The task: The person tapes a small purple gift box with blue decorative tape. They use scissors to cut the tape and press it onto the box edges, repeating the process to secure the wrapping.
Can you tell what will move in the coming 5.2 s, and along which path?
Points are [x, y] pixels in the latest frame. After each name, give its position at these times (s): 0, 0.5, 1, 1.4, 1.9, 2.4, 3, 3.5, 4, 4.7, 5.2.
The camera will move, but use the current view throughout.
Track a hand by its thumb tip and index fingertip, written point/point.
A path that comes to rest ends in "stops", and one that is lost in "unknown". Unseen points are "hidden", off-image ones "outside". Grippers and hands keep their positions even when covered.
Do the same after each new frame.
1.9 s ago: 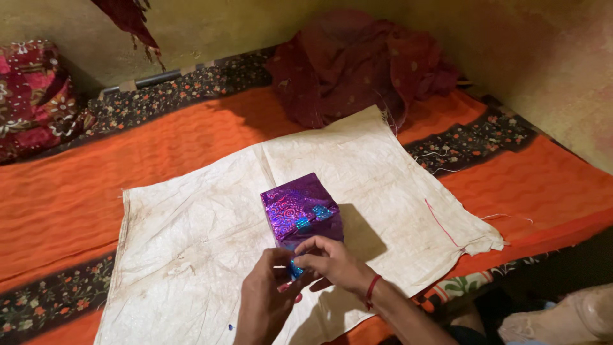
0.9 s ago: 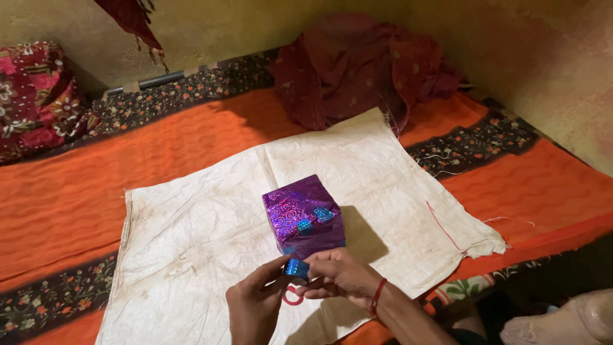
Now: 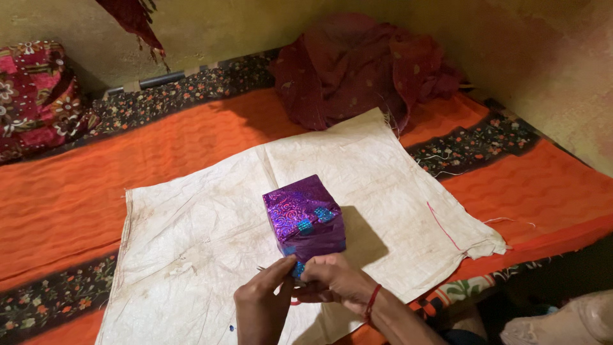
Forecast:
blue holographic tape roll: [298, 271] [297, 272] [298, 274] [298, 277] [290, 281] [297, 283] [298, 285] [298, 290] [290, 286] [297, 278] [297, 278]
left hand: [289, 273]/[291, 255] [290, 273]/[290, 256] [290, 275]/[289, 258] [295, 286]/[288, 262] [305, 292]/[288, 271] [307, 294]/[298, 271] [307, 298]/[301, 273] [309, 307]/[301, 277] [305, 300]/[289, 283] [299, 289]/[295, 265] [292, 287]/[293, 263]
right hand: [302, 274]/[304, 280] [301, 274]/[305, 279] [299, 276]/[301, 280] [309, 273]/[302, 269] [302, 280]/[301, 269] [307, 283]/[295, 273] [305, 291]/[298, 279] [311, 296]/[296, 280] [310, 282]/[306, 276] [301, 287]/[300, 272] [309, 283]/[299, 282]

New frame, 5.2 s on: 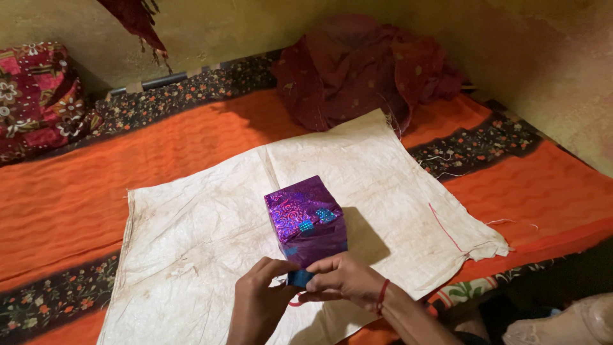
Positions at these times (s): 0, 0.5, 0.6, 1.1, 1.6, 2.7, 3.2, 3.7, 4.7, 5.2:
blue holographic tape roll: [299, 278] [299, 279] [300, 279] [300, 279] [300, 279] [297, 272] [295, 270] [295, 264] [299, 268] [298, 270]
left hand: [294, 287]/[295, 263] [296, 286]/[296, 264] [296, 285]/[297, 264] [295, 283]/[298, 264] [296, 282]/[297, 263] [287, 272]/[283, 260] [286, 270]/[282, 257] [288, 270]/[278, 250] [292, 270]/[288, 252] [292, 270]/[288, 254]
right hand: [310, 283]/[301, 282] [309, 286]/[304, 284] [310, 287]/[302, 284] [311, 285]/[303, 282] [311, 285]/[302, 283] [305, 274]/[296, 277] [306, 274]/[296, 275] [305, 269]/[297, 274] [305, 263]/[297, 268] [305, 272]/[301, 280]

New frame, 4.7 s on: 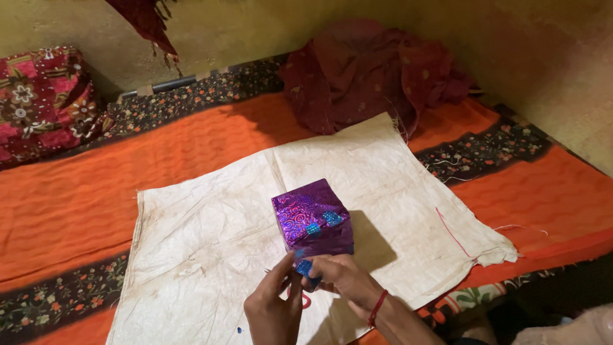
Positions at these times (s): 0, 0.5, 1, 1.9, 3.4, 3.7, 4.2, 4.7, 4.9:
right hand: [313, 267]/[304, 272] [312, 277]/[308, 285] [310, 278]/[307, 283] [312, 279]/[309, 285] [311, 277]/[307, 282] [314, 283]/[310, 285] [318, 281]/[318, 293] [306, 285]/[297, 283] [308, 290]/[297, 285]

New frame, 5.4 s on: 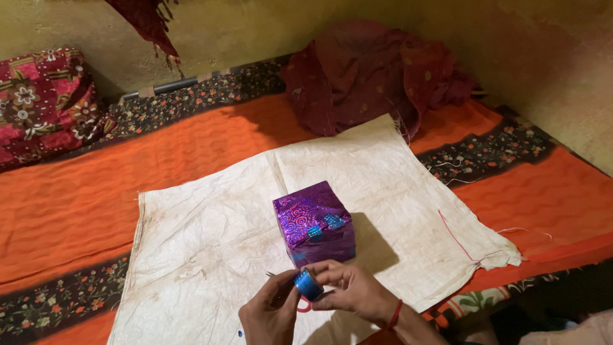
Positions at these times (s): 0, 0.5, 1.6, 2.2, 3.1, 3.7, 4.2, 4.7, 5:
left hand: [298, 285]/[294, 271] [301, 289]/[295, 271] [301, 288]/[299, 276] [305, 291]/[300, 280] [302, 278]/[298, 262] [305, 279]/[305, 263] stops
right hand: [315, 308]/[305, 291] [318, 304]/[307, 293] [318, 297]/[310, 299] [319, 288]/[308, 295] [319, 276]/[312, 283] [324, 278]/[315, 287] [326, 278]/[311, 277] [326, 281]/[313, 278] [328, 281]/[315, 281]

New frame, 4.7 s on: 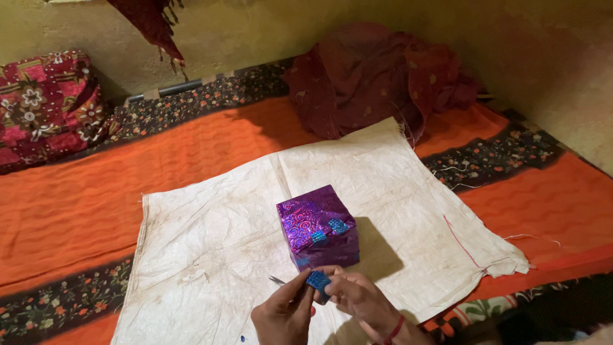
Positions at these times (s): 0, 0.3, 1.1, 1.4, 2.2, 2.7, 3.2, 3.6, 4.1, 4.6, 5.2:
left hand: [312, 286]/[306, 267] [315, 287]/[308, 270] [318, 288]/[324, 268] [320, 280]/[330, 277] [315, 282]/[312, 262] [314, 284]/[315, 266] [318, 277]/[317, 271] [313, 277]/[314, 266] [314, 280]/[314, 264] [315, 280]/[316, 261] [327, 290]/[307, 268]
right hand: [332, 285]/[319, 282] [334, 285]/[321, 285] [333, 285]/[331, 297] [335, 281]/[326, 287] [332, 273]/[320, 268] [333, 277]/[322, 273] [334, 274]/[327, 278] [328, 277]/[315, 264] [331, 276]/[321, 275] [333, 284]/[324, 282] [322, 275]/[311, 278]

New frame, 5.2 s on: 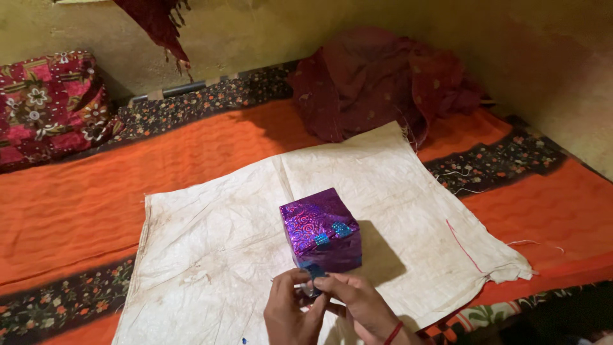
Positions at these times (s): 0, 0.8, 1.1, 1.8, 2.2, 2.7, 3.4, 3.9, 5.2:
blue holographic tape roll: [312, 281] [326, 290] [320, 288] [323, 290] [320, 290] [320, 292] [319, 291] [322, 292] [308, 258]
left hand: [329, 293]/[309, 271] [313, 292]/[317, 273] [308, 290]/[313, 271] [308, 290]/[315, 273] [306, 290]/[313, 271] [307, 293]/[313, 273] [305, 294]/[312, 273] [306, 294]/[313, 275] [296, 260]/[299, 242]
right hand: [325, 278]/[313, 280] [331, 280]/[323, 298] [332, 282]/[329, 297] [329, 282]/[326, 296] [325, 284]/[325, 301] [326, 286]/[326, 303] [330, 286]/[321, 298] [331, 282]/[324, 300] [318, 254]/[312, 259]

